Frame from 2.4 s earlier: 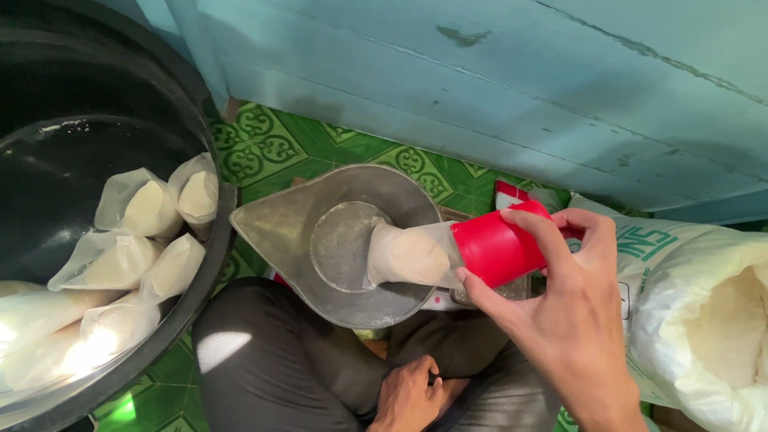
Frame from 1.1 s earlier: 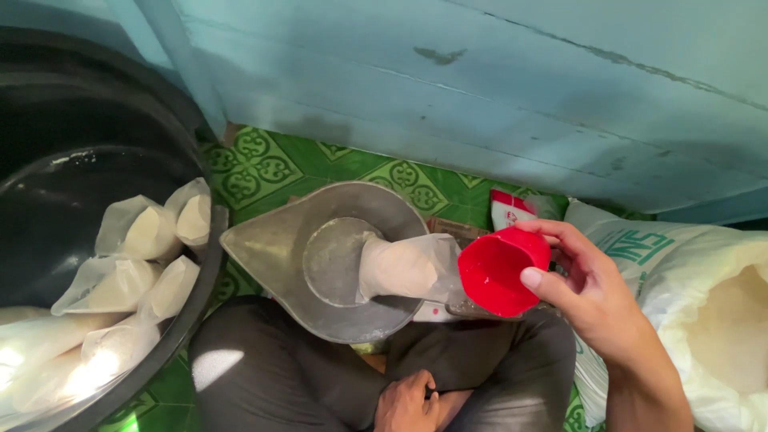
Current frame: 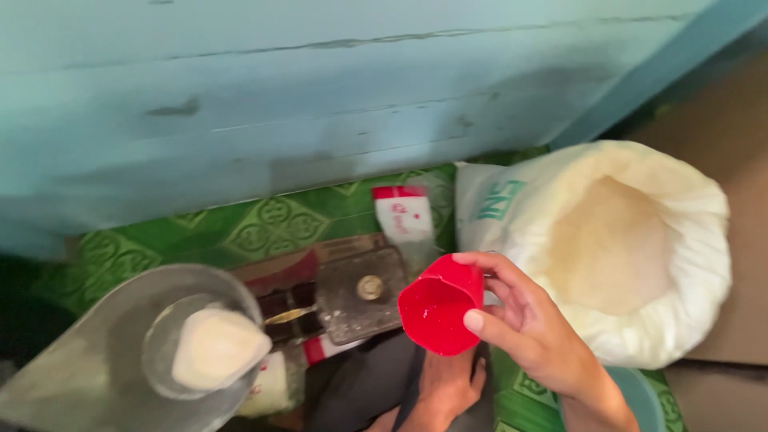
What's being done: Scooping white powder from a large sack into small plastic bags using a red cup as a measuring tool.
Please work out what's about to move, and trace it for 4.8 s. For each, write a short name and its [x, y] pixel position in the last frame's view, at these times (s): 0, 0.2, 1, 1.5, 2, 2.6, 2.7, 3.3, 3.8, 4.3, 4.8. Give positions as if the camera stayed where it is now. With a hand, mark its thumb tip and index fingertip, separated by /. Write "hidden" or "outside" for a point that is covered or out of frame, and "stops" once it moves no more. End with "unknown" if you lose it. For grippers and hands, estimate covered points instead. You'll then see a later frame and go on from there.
red plastic cup: [442, 306] [505, 280] [602, 212] [578, 192] [579, 207] [596, 232] [598, 234] [596, 245] [592, 249] [589, 247] [592, 253]
left hand: [483, 364]/[484, 327] [485, 339]/[480, 302] [479, 336]/[465, 300] [487, 334]/[471, 294] stops
right hand: [471, 322]/[456, 262] [535, 298]/[524, 243] [591, 226]/[610, 196] [556, 214]/[575, 181] [568, 218]/[575, 192] [610, 240]/[605, 212] [614, 243]/[606, 214] [616, 250]/[602, 224] [617, 252]/[598, 227] [610, 252]/[595, 227] [618, 252]/[596, 228]

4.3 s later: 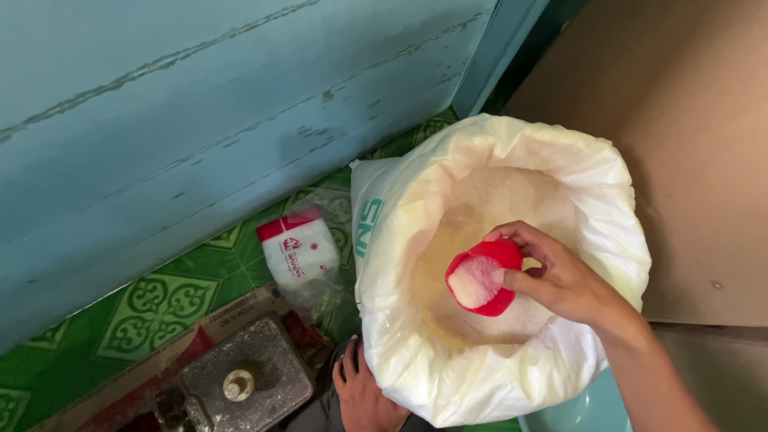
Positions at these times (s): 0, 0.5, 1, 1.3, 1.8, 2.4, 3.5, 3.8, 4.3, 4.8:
red plastic cup: [484, 276] [481, 290] [449, 360] outside outside outside outside outside outside outside
left hand: [417, 379]/[387, 336] [413, 382]/[387, 340] [404, 384]/[392, 351] [414, 409]/[399, 360] outside outside outside stops
right hand: [506, 281]/[490, 246] [508, 288]/[485, 253] [479, 356]/[449, 300] outside/[334, 380] outside outside outside outside outside outside

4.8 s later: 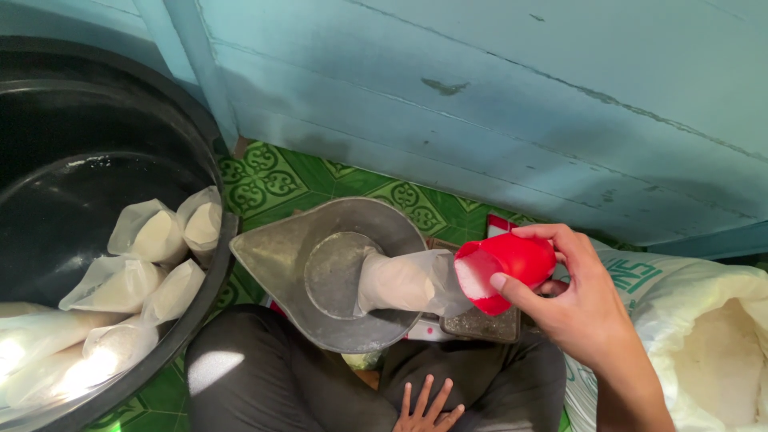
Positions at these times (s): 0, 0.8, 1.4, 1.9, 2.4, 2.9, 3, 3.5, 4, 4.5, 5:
red plastic cup: [503, 270] [496, 270] [482, 266] [481, 265] [479, 265] [486, 267] [492, 266] [500, 269] [490, 269] [483, 264] [476, 265]
right hand: [503, 284]/[519, 236] [489, 292]/[509, 237] [462, 292]/[491, 234] [460, 290]/[490, 233] [458, 291]/[489, 234] [467, 290]/[494, 232] [474, 289]/[501, 233] [498, 284]/[516, 237] [474, 291]/[500, 234] [460, 289]/[492, 232] [454, 292]/[485, 235]

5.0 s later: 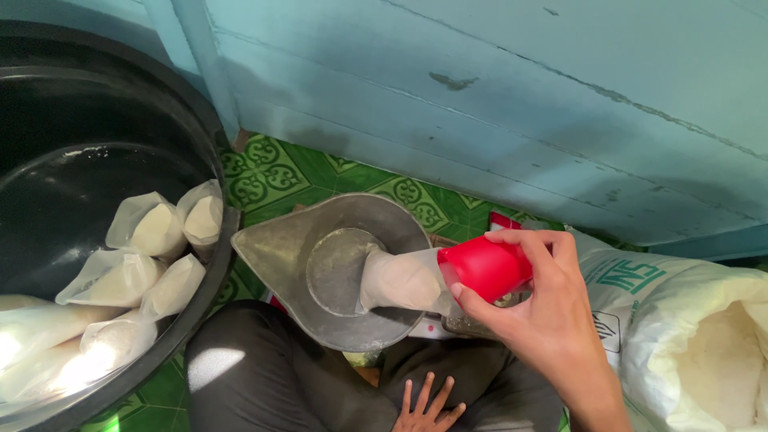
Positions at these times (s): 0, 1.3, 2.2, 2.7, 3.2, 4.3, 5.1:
red plastic cup: [484, 268] [505, 271] [483, 270] [488, 269] [509, 271] [485, 267] [509, 270]
right hand: [460, 294]/[493, 237] [501, 289]/[524, 238] [459, 298]/[493, 240] [465, 295]/[499, 237] [504, 289]/[527, 240] [462, 298]/[497, 238] [491, 297]/[524, 238]

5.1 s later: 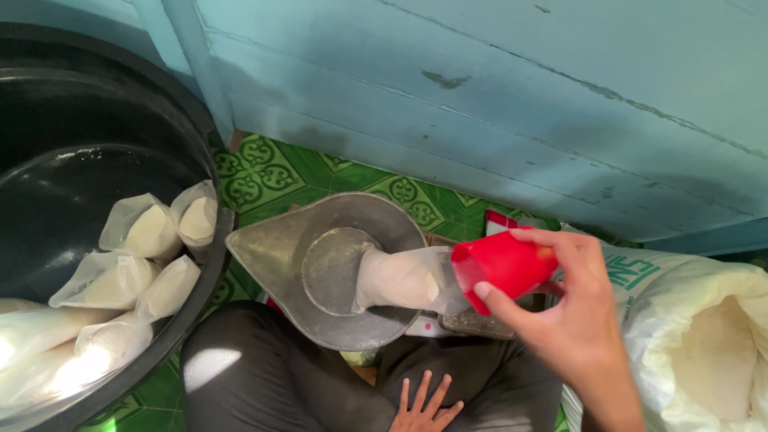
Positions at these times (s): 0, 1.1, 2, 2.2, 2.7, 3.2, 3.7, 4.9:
red plastic cup: [502, 268] [475, 266] [482, 264] [496, 270] [512, 293] [562, 354] [495, 403] [442, 407]
small clear bag of white powder: [401, 278] [401, 278] [401, 278] [401, 278] [401, 278] [401, 278] [433, 287] [351, 279]
left hand: [452, 409]/[462, 395] [448, 411]/[462, 394] [449, 414]/[463, 394] [451, 407]/[461, 393] [455, 407]/[463, 395] [443, 424]/[443, 413] [481, 338]/[479, 324] [350, 293]/[364, 257]
right hand: [484, 295]/[516, 236] [452, 300]/[485, 238] [458, 294]/[493, 236] [493, 290]/[515, 239] [545, 298]/[535, 255] [591, 362]/[563, 326] [514, 411]/[510, 381] [459, 417]/[457, 383]

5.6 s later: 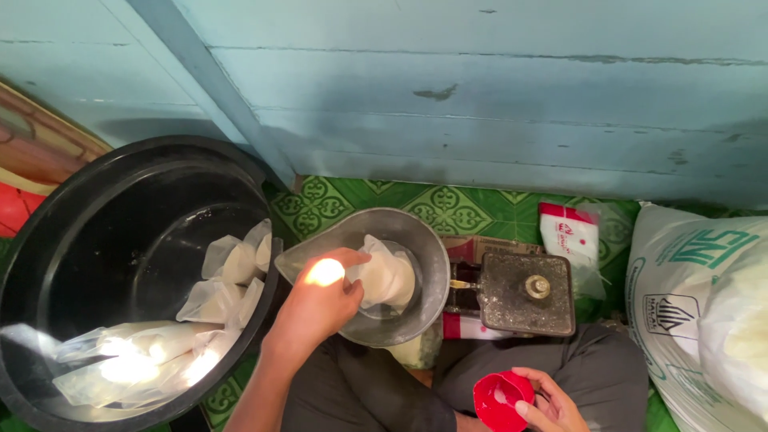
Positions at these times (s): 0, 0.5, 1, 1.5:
small clear bag of white powder: [383, 276] [419, 277] [437, 284] [435, 292]
left hand: [355, 289]/[365, 264] [399, 293]/[409, 261] [426, 301]/[426, 253] [431, 250]/[439, 251]

